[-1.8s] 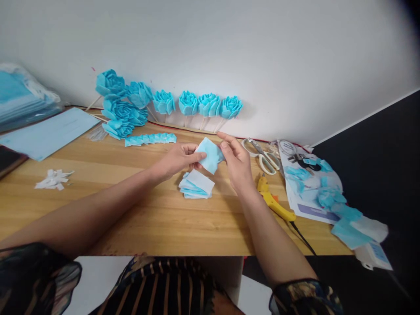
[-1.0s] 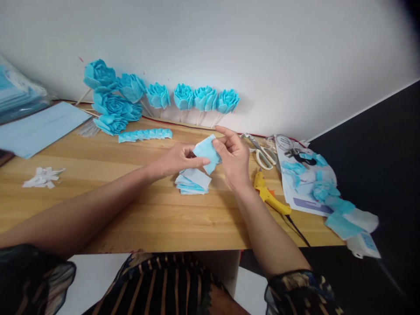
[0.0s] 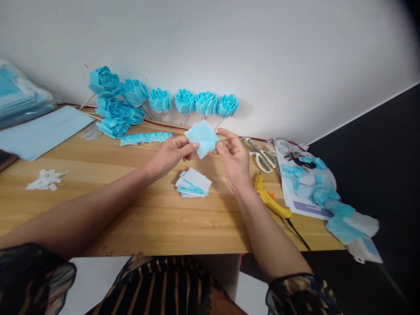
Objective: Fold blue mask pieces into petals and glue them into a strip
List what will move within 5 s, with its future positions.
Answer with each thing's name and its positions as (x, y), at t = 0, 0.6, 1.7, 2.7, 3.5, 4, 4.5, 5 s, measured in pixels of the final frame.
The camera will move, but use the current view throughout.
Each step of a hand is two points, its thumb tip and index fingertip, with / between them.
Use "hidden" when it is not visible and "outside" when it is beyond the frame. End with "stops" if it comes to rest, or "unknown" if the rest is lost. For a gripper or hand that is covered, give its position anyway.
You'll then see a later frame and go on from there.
blue and white mask piece: (202, 138) (213, 142) (204, 143) (209, 143) (203, 153) (207, 154) stops
left hand: (201, 145)/(193, 155) (202, 143)/(202, 157) (201, 153)/(193, 158) (205, 145)/(210, 141) (199, 150)/(201, 126) (202, 153)/(205, 129) (206, 155)/(199, 162) (206, 158)/(197, 165)
right hand: (217, 141)/(218, 131) (225, 138)/(227, 127) (238, 129)/(214, 135) (220, 138)/(207, 140) (243, 131)/(226, 142) (214, 145)/(214, 146) (214, 144)/(213, 140) (207, 149)/(210, 129)

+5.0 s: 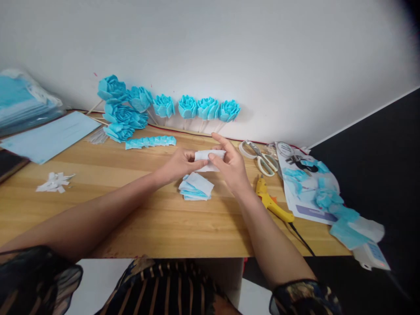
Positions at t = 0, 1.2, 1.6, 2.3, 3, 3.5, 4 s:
left hand: (209, 161)/(200, 169) (204, 150)/(199, 152) (204, 151)/(199, 152) (205, 162)/(202, 165) (210, 167)/(211, 162) (205, 155)/(204, 157) (207, 156)/(204, 159)
right hand: (209, 153)/(213, 134) (203, 156)/(217, 128) (209, 153)/(207, 143) (215, 151)/(213, 144) (218, 149)/(214, 148) (218, 147)/(211, 140) (212, 153)/(211, 137)

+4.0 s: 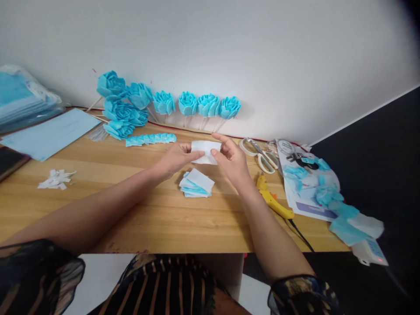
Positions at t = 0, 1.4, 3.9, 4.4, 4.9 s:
blue and white mask piece: (205, 151) (201, 144) (208, 146) (208, 146) (215, 142)
left hand: (207, 153)/(204, 156) (207, 154)/(204, 136) unknown
right hand: (212, 151)/(212, 134) (213, 148)/(212, 151) (209, 152)/(208, 136) (210, 152)/(209, 133) (218, 148)/(218, 130)

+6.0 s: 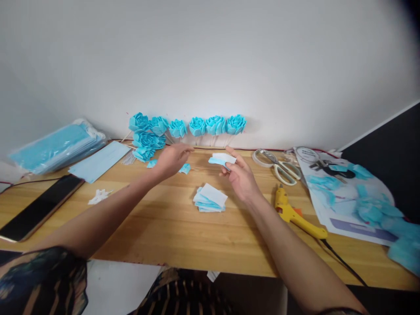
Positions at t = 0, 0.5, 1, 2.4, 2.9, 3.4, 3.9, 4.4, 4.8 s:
blue and white mask piece: (222, 159) (213, 162) (209, 167) (220, 175) (218, 177) (201, 161) (205, 163) (206, 164) (209, 164)
left hand: (190, 155)/(194, 155) (212, 166)/(209, 175) (207, 169)/(202, 178) (216, 182)/(210, 191) (217, 183)/(212, 187) (200, 163)/(201, 165) (205, 168)/(204, 175) (209, 172)/(206, 179) (210, 171)/(208, 179)
right hand: (226, 164)/(226, 148) (216, 169)/(216, 151) (215, 170)/(215, 149) (212, 174)/(213, 152) (211, 175)/(212, 153) (221, 173)/(215, 155) (211, 175)/(208, 175) (215, 168)/(215, 168) (215, 168)/(216, 160)

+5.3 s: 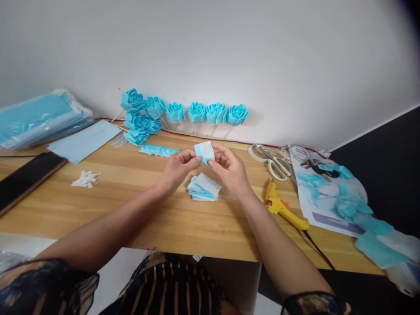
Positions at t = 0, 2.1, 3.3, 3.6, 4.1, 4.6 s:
blue and white mask piece: (204, 152) (201, 153) (197, 150) (196, 149) stops
yellow hot glue gun: (280, 207) (270, 200) (240, 168) (238, 168) (237, 167) (235, 168)
left hand: (205, 157)/(200, 162) (199, 156)/(197, 162) (195, 152)/(190, 170) (195, 153)/(190, 170) (194, 151)/(189, 168) (193, 150)/(188, 167)
right hand: (208, 162)/(209, 147) (286, 215)/(272, 195) (237, 170)/(219, 165) (233, 170)/(217, 164) (230, 170)/(216, 165) (224, 176)/(216, 160)

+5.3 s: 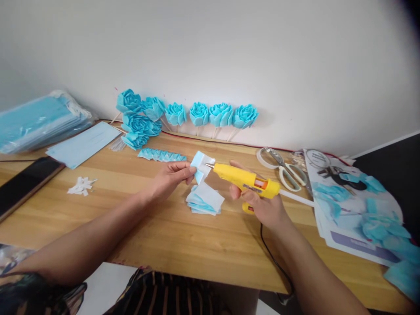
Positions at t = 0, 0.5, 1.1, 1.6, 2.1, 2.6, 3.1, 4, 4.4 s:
yellow hot glue gun: (248, 181) (245, 183) (247, 181) (240, 179) (267, 197) (297, 218) stops
left hand: (196, 168)/(190, 183) (196, 167)/(188, 182) (197, 170)/(189, 184) (195, 166)/(190, 182) (196, 164)/(189, 182) (198, 166)/(189, 185) (200, 170)/(191, 188) (204, 176)/(197, 180) (204, 174)/(194, 179)
right hand: (239, 189)/(227, 164) (231, 190)/(222, 168) (231, 188)/(226, 163) (227, 187)/(236, 153) unknown

